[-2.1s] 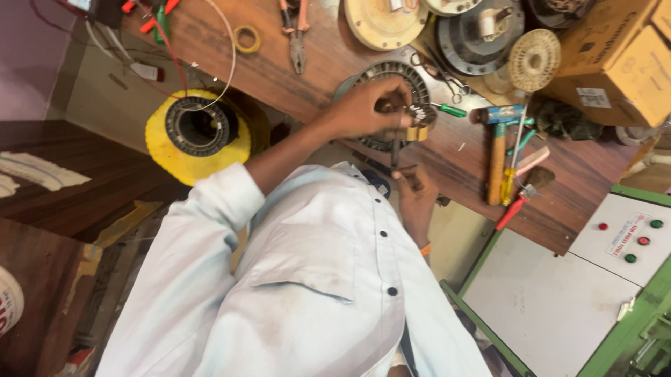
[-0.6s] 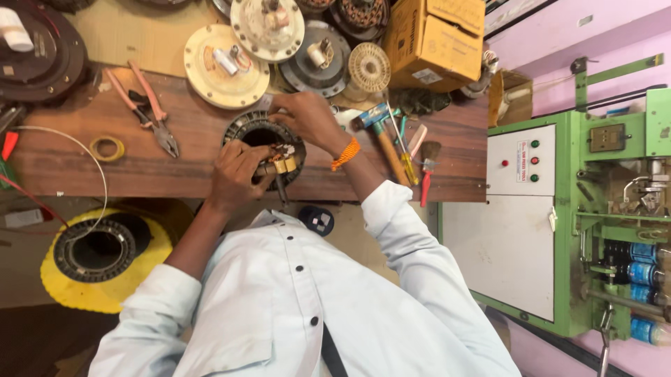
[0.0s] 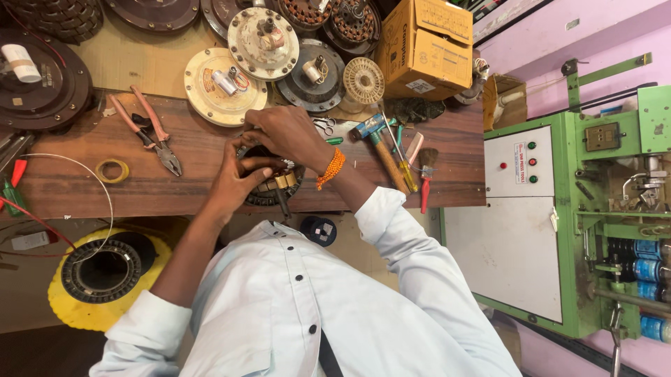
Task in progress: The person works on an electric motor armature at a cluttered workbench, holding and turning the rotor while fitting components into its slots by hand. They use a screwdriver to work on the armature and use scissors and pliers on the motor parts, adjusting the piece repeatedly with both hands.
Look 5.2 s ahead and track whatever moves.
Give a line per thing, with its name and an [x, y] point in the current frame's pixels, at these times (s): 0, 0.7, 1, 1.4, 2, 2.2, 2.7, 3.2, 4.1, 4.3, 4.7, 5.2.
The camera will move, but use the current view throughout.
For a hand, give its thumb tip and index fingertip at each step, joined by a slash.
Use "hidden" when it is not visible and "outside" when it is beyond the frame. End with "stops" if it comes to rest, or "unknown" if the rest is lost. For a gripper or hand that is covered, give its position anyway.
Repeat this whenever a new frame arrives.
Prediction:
left hand: [265, 171]/[248, 145] [270, 168]/[259, 125] [271, 167]/[257, 122] [274, 165]/[276, 139] [282, 188]/[276, 168] [284, 188]/[275, 167] [283, 183]/[272, 164] [286, 201]/[267, 165] [280, 186]/[271, 176] [280, 189]/[260, 171] [278, 170]/[254, 131] [274, 176]/[274, 156]
right hand: [250, 136]/[255, 125] [294, 189]/[300, 191] [298, 186]/[304, 190] [297, 199]/[302, 203] [318, 180]/[325, 180] [305, 172]/[308, 166] [312, 170]/[317, 165] [310, 216]/[311, 215] [276, 148]/[278, 144] [262, 144]/[263, 141] [270, 156]/[277, 149] [301, 209]/[306, 212]

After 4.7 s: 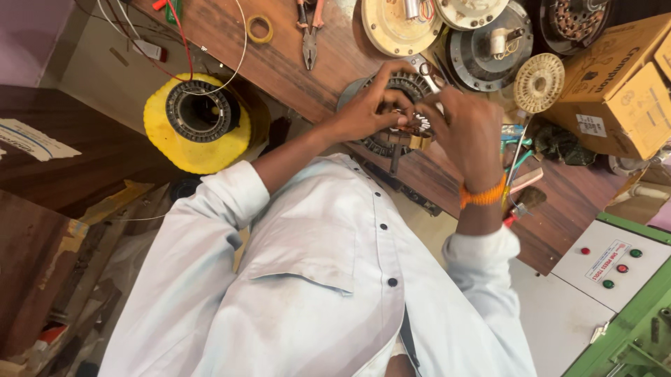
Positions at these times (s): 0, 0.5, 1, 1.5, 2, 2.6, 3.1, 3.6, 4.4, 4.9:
motor armature with copper windings and steel shaft: [405, 124] [401, 136] [399, 134] [399, 132] [403, 138] [398, 132] [404, 131] stops
left hand: [407, 123]/[411, 71] [399, 126]/[412, 107] [396, 121]/[404, 107] [397, 120]/[403, 109] [409, 157]/[423, 116] [399, 142]/[403, 120] [397, 148]/[398, 116] [410, 118]/[420, 63] [413, 157]/[432, 114] [398, 138]/[405, 126]
right hand: [418, 107]/[430, 104] [400, 171]/[402, 177] [398, 174]/[405, 171] [422, 172]/[424, 173] [399, 172]/[400, 176] [433, 133]/[435, 130] [416, 83]/[421, 80] [426, 111]/[429, 107] [401, 168]/[404, 174] [437, 140]/[443, 138]

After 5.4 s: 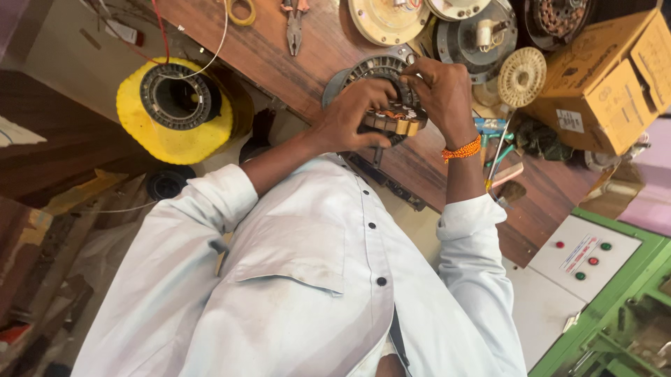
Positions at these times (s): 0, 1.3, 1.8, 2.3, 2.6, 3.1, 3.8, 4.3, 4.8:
left hand: [387, 135]/[383, 102] [403, 146]/[416, 104] [389, 135]/[392, 117] [393, 133]/[393, 116] [388, 83]/[373, 59] [397, 113]/[407, 86] [392, 109]/[403, 94] [396, 114]/[437, 57] [388, 116]/[415, 54]
right hand: [408, 75]/[409, 72] [388, 161]/[391, 165] [427, 140]/[429, 138] [415, 82]/[418, 81] [404, 71]/[406, 70] [408, 141]/[413, 143] [395, 161]/[396, 166] stops

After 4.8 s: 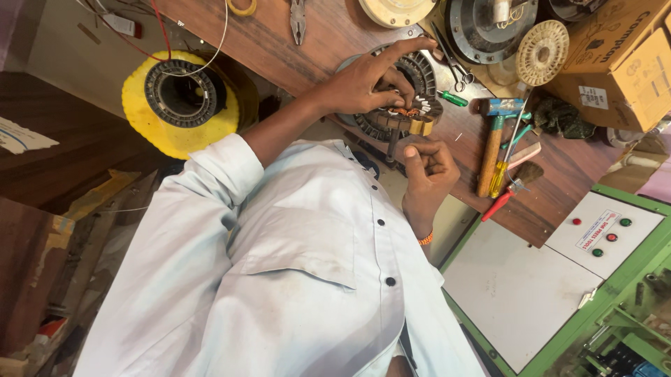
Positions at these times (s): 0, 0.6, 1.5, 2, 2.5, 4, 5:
motor armature with copper windings and steel shaft: [402, 118] [407, 120] [403, 114] [405, 110] [405, 117] [383, 75] [394, 105]
green-handled screwdriver: [450, 97] [450, 97] [450, 97] [450, 97] [450, 97] [450, 97] [461, 108]
left hand: [402, 106]/[431, 40] [395, 145]/[427, 86] [402, 123]/[401, 108] [395, 76]/[373, 50] [405, 108]/[410, 42] [378, 83]/[377, 45] [399, 122]/[417, 100]
right hand: [411, 149]/[412, 155] [397, 152]/[397, 157] [427, 82]/[428, 77] [412, 52]/[417, 48] [427, 135]/[433, 137] [416, 183]/[408, 181] [469, 104]/[472, 99]

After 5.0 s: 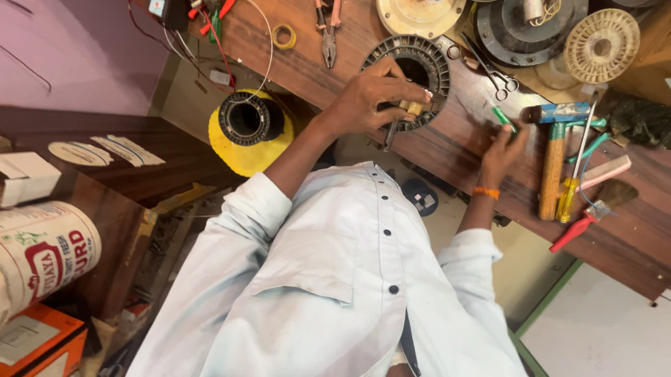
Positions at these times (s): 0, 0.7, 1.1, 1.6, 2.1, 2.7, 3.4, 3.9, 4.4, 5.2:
motor armature with copper windings and steel shaft: [403, 106] [407, 88] [418, 72] [418, 72] [419, 71] [419, 70] [418, 72] [417, 70] [417, 72] [412, 75]
green-handled screwdriver: [499, 113] [508, 156] [487, 62] [517, 61] [475, 33] [469, 21] [477, 74] [483, 41] [492, 55] [484, 67]
left hand: [410, 123]/[426, 98] [409, 110]/[416, 37] [420, 86]/[422, 52] [419, 80]/[428, 49] [424, 74]/[429, 46] [421, 74]/[428, 44] [418, 79]/[425, 54] [417, 80]/[425, 53] [417, 81]/[425, 55] [410, 89]/[419, 62]
right hand: [512, 109]/[518, 104] [517, 150]/[539, 136] [467, 67]/[549, 35] [519, 57]/[581, 30] [457, 40]/[508, 4] [456, 24]/outside [469, 73]/[496, 65] [476, 39]/[491, 34] [485, 54]/[505, 47] [472, 68]/[493, 60]

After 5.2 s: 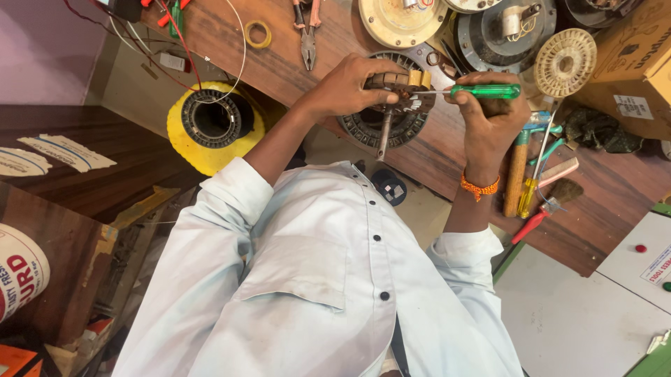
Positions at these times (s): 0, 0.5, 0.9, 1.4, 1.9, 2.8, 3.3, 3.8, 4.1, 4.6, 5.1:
motor armature with copper windings and steel shaft: [398, 90] [400, 91] [398, 88] [396, 89] [398, 88] [394, 89] [381, 123] [381, 96] [381, 96] [403, 105] [396, 108]
green-handled screwdriver: [470, 91] [472, 96] [460, 99] [473, 89] [461, 112] [467, 137] [515, 167] [461, 174] [425, 155] [445, 168] [503, 139]
dark ribbed plastic spool: [384, 99] [384, 99] [384, 99] [384, 99] [384, 99] [384, 99] [384, 99] [384, 99] [384, 99] [397, 116] [389, 118]
left hand: [394, 102]/[403, 75] [396, 102]/[406, 79] [397, 100]/[405, 74] [394, 102]/[404, 77] [396, 100]/[405, 74] [389, 100]/[398, 74] [380, 129]/[412, 93] [356, 86]/[368, 8] [389, 123]/[332, 64] [382, 123]/[412, 65] [396, 112]/[385, 50]
right hand: [456, 89]/[474, 81] [459, 93]/[479, 85] [450, 94]/[468, 90] [466, 83]/[479, 77] [447, 105]/[467, 101] [451, 130]/[464, 126] [505, 163]/[518, 159] [451, 169]/[462, 165] [414, 149]/[415, 139] [437, 168]/[432, 157] [499, 139]/[508, 121]

